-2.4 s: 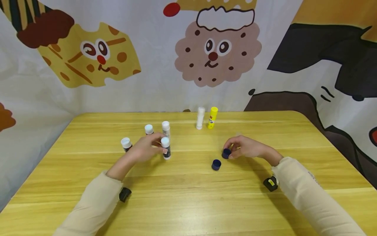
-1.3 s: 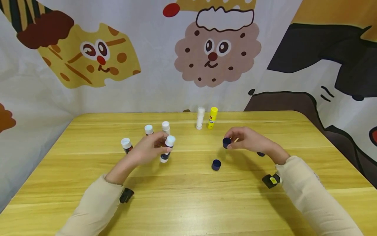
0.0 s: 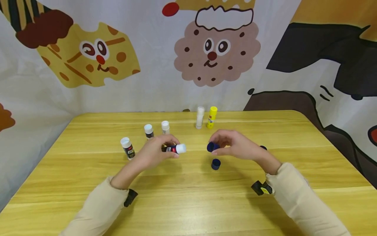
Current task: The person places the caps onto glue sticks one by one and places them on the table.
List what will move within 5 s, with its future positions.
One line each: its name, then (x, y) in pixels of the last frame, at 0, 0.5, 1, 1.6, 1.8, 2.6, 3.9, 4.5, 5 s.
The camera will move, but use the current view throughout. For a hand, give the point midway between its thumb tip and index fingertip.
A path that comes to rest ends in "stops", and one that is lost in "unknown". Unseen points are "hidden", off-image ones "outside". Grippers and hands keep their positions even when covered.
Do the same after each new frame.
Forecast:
navy glue stick: (173, 149) (179, 152) (184, 157) (185, 158) (185, 159) stops
navy glue stick cap: (212, 147) (205, 152) (202, 157) (202, 158) (202, 158) (201, 160) stops
left hand: (180, 152) (187, 155) (191, 160) (192, 163) (191, 163) (192, 164) stops
right hand: (212, 150) (204, 155) (199, 160) (198, 161) (198, 161) (197, 162) (195, 165) stops

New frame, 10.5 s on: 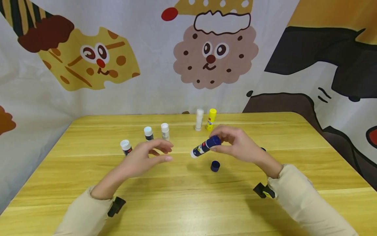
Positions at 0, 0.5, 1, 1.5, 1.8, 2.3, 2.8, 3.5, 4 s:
navy glue stick: (203, 148) (212, 140) (220, 133) (224, 129) (225, 127) (226, 124) (225, 123) stops
navy glue stick cap: (214, 142) (221, 133) (227, 125) (231, 121) (232, 118) (231, 116) (229, 115) (227, 113) (225, 113)
left hand: (173, 153) (160, 148) (146, 143) (132, 140) (124, 139) (118, 139) (118, 144) (120, 148) (121, 150)
right hand: (212, 146) (219, 136) (226, 128) (229, 123) (230, 120) (230, 117) (229, 116) (227, 114) (225, 113)

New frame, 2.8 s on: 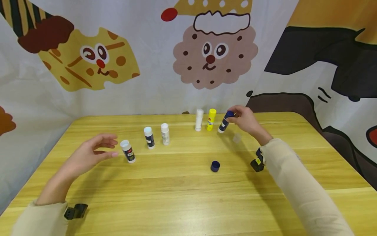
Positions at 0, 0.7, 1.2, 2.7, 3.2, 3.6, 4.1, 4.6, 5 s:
left hand: (118, 145) (120, 149) (121, 150) (128, 147) stops
right hand: (229, 116) (227, 114) (225, 113) (226, 113) (229, 113) (227, 119) (220, 135) (218, 153) (216, 164)

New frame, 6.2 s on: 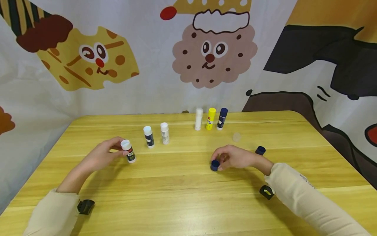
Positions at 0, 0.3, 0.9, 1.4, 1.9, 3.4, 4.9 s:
navy glue stick: (128, 151) (129, 151) (137, 152) (143, 153) (158, 157) (181, 169) (183, 169)
navy glue stick cap: (215, 165) (216, 165) (216, 162) (214, 157) (209, 159) (201, 167) (199, 168)
left hand: (129, 149) (130, 149) (139, 150) (148, 151) (162, 159) (187, 171) (190, 174)
right hand: (216, 167) (216, 166) (217, 164) (215, 160) (209, 162) (200, 170) (198, 171)

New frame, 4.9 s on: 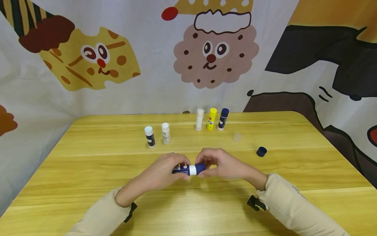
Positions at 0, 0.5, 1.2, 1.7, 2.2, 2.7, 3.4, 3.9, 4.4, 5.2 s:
navy glue stick: (184, 170) (185, 170) (184, 168) (184, 167) (185, 167) (184, 168) (182, 167) (182, 166) (186, 164) (199, 153)
navy glue stick cap: (200, 168) (200, 168) (197, 167) (197, 167) (197, 167) (197, 168) (195, 166) (196, 165) (201, 161) (213, 148)
left hand: (191, 174) (192, 174) (192, 173) (192, 171) (192, 171) (192, 171) (190, 169) (191, 168) (186, 165) (167, 154)
right hand: (199, 171) (198, 172) (195, 171) (195, 171) (195, 172) (195, 172) (195, 169) (197, 168) (201, 165) (214, 151)

